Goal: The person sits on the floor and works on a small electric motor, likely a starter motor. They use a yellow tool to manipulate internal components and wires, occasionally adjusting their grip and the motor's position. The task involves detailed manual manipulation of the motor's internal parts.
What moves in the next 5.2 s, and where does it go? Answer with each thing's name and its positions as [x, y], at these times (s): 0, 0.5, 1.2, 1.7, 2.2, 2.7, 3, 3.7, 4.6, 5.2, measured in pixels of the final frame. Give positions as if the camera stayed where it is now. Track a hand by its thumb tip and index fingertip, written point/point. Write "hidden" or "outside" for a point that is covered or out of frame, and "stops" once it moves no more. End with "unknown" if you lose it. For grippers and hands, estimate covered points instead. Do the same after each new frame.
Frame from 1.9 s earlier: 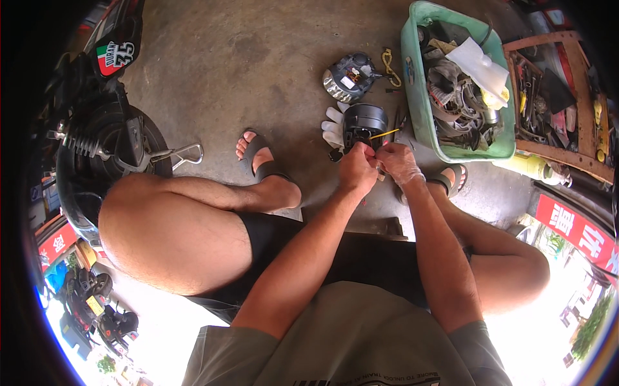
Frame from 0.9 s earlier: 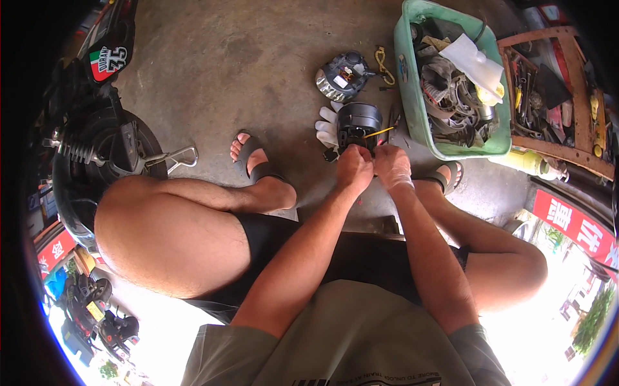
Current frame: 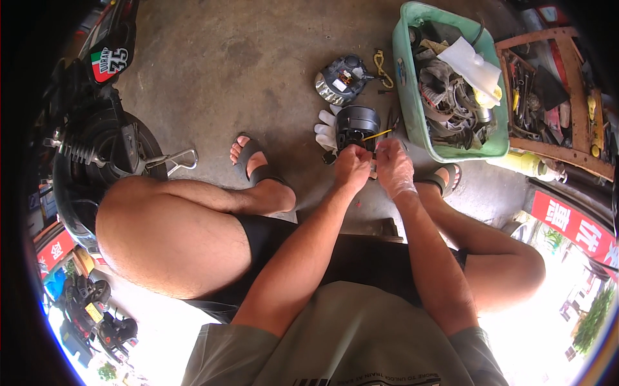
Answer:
left hand: [369, 153]/[366, 155] [369, 153]/[369, 154] [372, 154]/[370, 152] [367, 146]/[364, 132] [369, 154]/[369, 144] [365, 150]/[367, 152] [365, 149]/[364, 152] stops
right hand: [381, 151]/[385, 146] [385, 150]/[386, 146] [386, 156]/[388, 154] [393, 155]/[392, 158] [389, 159]/[390, 162] [382, 165]/[384, 160] [381, 162]/[382, 156] [380, 162]/[380, 158] [381, 157]/[381, 154] [376, 163]/[377, 164]

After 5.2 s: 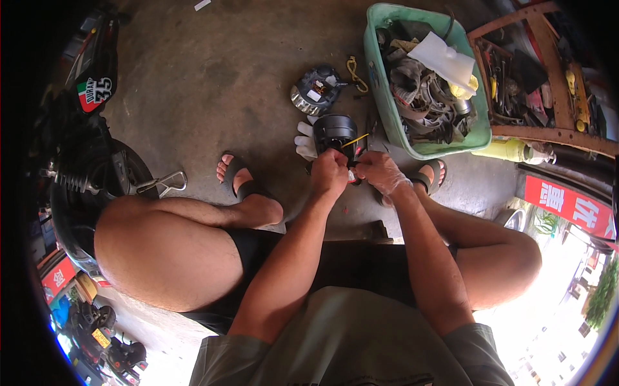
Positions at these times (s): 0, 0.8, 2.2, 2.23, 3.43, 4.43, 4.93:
left hand: [344, 158]/[342, 159] [342, 155]/[341, 157] [355, 167]/[348, 164] [355, 166]/[347, 164] [351, 156]/[347, 156] [357, 168]/[353, 162] [349, 165]/[351, 161]
right hand: [357, 168]/[359, 169] [364, 172]/[368, 168] [361, 172]/[361, 176] [360, 172]/[361, 176] [367, 168]/[367, 170] [366, 175]/[387, 151] [359, 169]/[358, 171]

